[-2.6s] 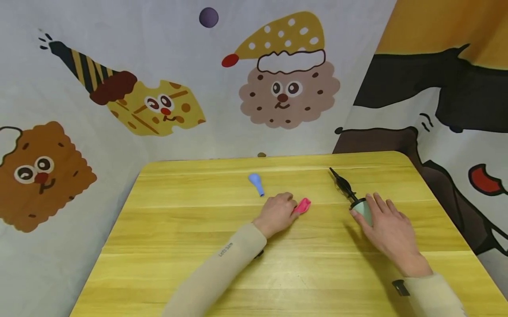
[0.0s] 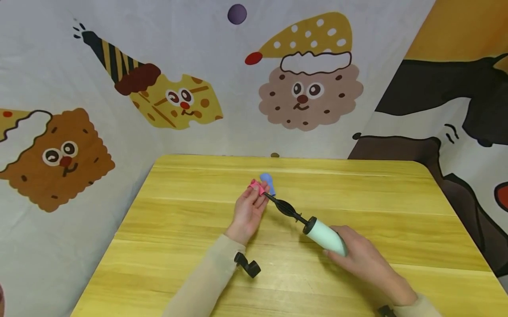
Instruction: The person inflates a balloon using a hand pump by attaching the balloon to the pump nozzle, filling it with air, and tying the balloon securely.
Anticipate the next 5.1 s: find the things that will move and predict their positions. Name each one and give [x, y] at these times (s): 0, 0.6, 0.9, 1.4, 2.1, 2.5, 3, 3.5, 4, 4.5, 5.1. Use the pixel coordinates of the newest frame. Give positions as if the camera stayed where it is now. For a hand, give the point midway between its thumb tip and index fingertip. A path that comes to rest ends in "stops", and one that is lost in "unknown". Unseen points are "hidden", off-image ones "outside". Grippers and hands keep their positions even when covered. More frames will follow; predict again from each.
pink balloon: [257, 187] [262, 186] [262, 185] [260, 183] [264, 184] [261, 178] [258, 179] [259, 176] [254, 180] [253, 177] [246, 175]
mint green hand pump: [321, 234] [318, 234] [318, 233] [311, 230] [306, 225] [307, 223] [303, 222] [301, 217] [300, 221] [300, 221] [295, 226]
left hand: [259, 184] [267, 185] [270, 184] [267, 184] [277, 188] [269, 183] [274, 185] [266, 181] [270, 184] [265, 178] [261, 177]
right hand: [328, 242] [322, 240] [319, 240] [315, 237] [309, 231] [310, 228] [307, 228] [307, 224] [306, 227] [301, 228] [294, 230]

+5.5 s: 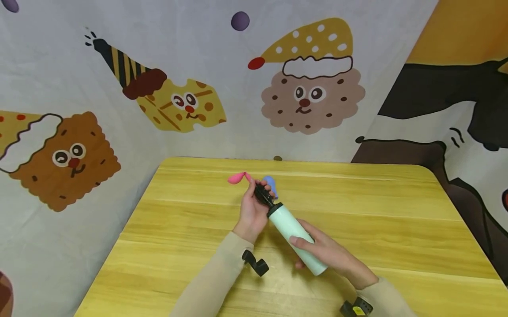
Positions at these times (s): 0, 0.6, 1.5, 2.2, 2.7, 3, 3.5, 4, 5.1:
pink balloon: [238, 178] [241, 177] [237, 184] [222, 172] [230, 168] [235, 169] [219, 166] [230, 170] [228, 171]
mint green hand pump: [287, 225] [284, 225] [274, 229] [274, 230] [279, 231] [278, 225] [273, 230] [271, 225] [270, 224]
left hand: [257, 181] [255, 184] [248, 188] [239, 181] [245, 180] [251, 182] [234, 176] [246, 185] [245, 186]
right hand: [292, 230] [289, 232] [277, 239] [282, 244] [287, 245] [283, 236] [283, 245] [275, 235] [274, 234]

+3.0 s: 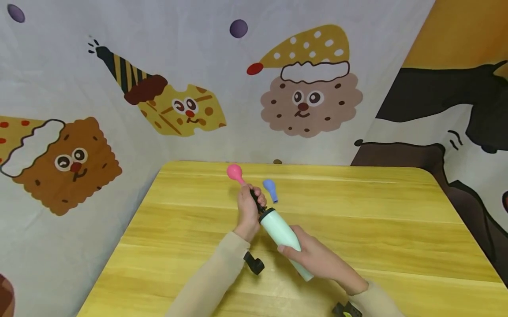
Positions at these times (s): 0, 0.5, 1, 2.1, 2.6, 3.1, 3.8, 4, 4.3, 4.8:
pink balloon: [235, 173] [218, 169] [230, 173] [228, 175] [204, 167] [198, 173] [222, 175] [218, 171] [198, 165] [203, 171]
mint green hand pump: [277, 228] [272, 233] [270, 228] [269, 227] [266, 230] [266, 235] [266, 224] [264, 221] [270, 227] [268, 232]
left hand: [250, 185] [233, 179] [246, 188] [244, 189] [224, 180] [215, 183] [240, 189] [235, 183] [217, 174] [222, 182]
right hand: [282, 239] [282, 247] [274, 238] [273, 236] [278, 248] [278, 250] [272, 236] [271, 235] [284, 243] [278, 247]

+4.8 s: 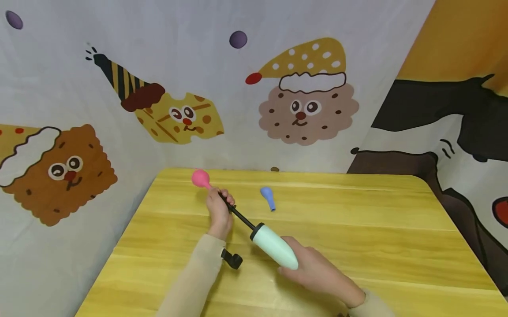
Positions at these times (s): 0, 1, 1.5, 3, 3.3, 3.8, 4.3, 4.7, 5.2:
pink balloon: [201, 179] [203, 183] [217, 184] [204, 179] [205, 176] [212, 180] [210, 179] [200, 180] [218, 181]
mint green hand pump: [267, 240] [273, 248] [263, 234] [273, 242] [276, 243] [271, 240] [262, 233] [266, 247] [261, 233]
left hand: [220, 189] [223, 197] [236, 198] [226, 191] [225, 191] [232, 195] [229, 193] [221, 194] [236, 196]
right hand: [277, 255] [286, 269] [271, 248] [289, 259] [291, 262] [281, 255] [271, 249] [277, 264] [268, 245]

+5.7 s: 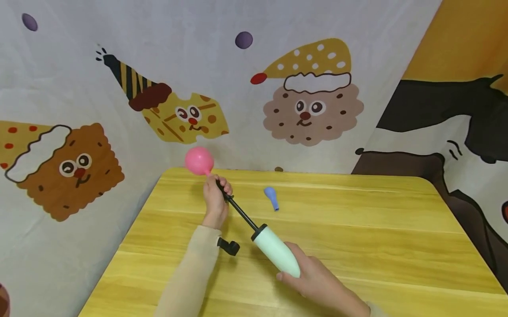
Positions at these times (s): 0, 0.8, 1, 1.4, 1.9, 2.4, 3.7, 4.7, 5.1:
pink balloon: [199, 161] [221, 168] [205, 165] [213, 165] [208, 170] [206, 173] [216, 177] [208, 174] [218, 178]
mint green hand pump: [266, 240] [265, 228] [268, 236] [267, 233] [263, 231] [267, 241] [266, 237] [267, 239] [264, 234]
left hand: [216, 177] [239, 186] [227, 181] [234, 185] [228, 186] [227, 190] [236, 195] [228, 191] [239, 195]
right hand: [279, 259] [274, 246] [280, 254] [277, 252] [275, 249] [278, 259] [273, 254] [278, 256] [272, 248]

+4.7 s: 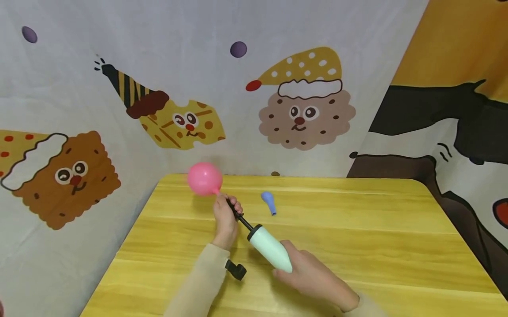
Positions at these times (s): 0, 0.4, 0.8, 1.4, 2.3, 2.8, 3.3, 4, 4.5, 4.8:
pink balloon: [205, 179] [215, 183] [197, 173] [218, 179] [197, 179] [214, 180] [186, 181] [212, 179] [194, 180] [209, 182]
left hand: [225, 196] [235, 200] [219, 189] [238, 199] [218, 195] [232, 198] [209, 193] [228, 195] [216, 197] [228, 201]

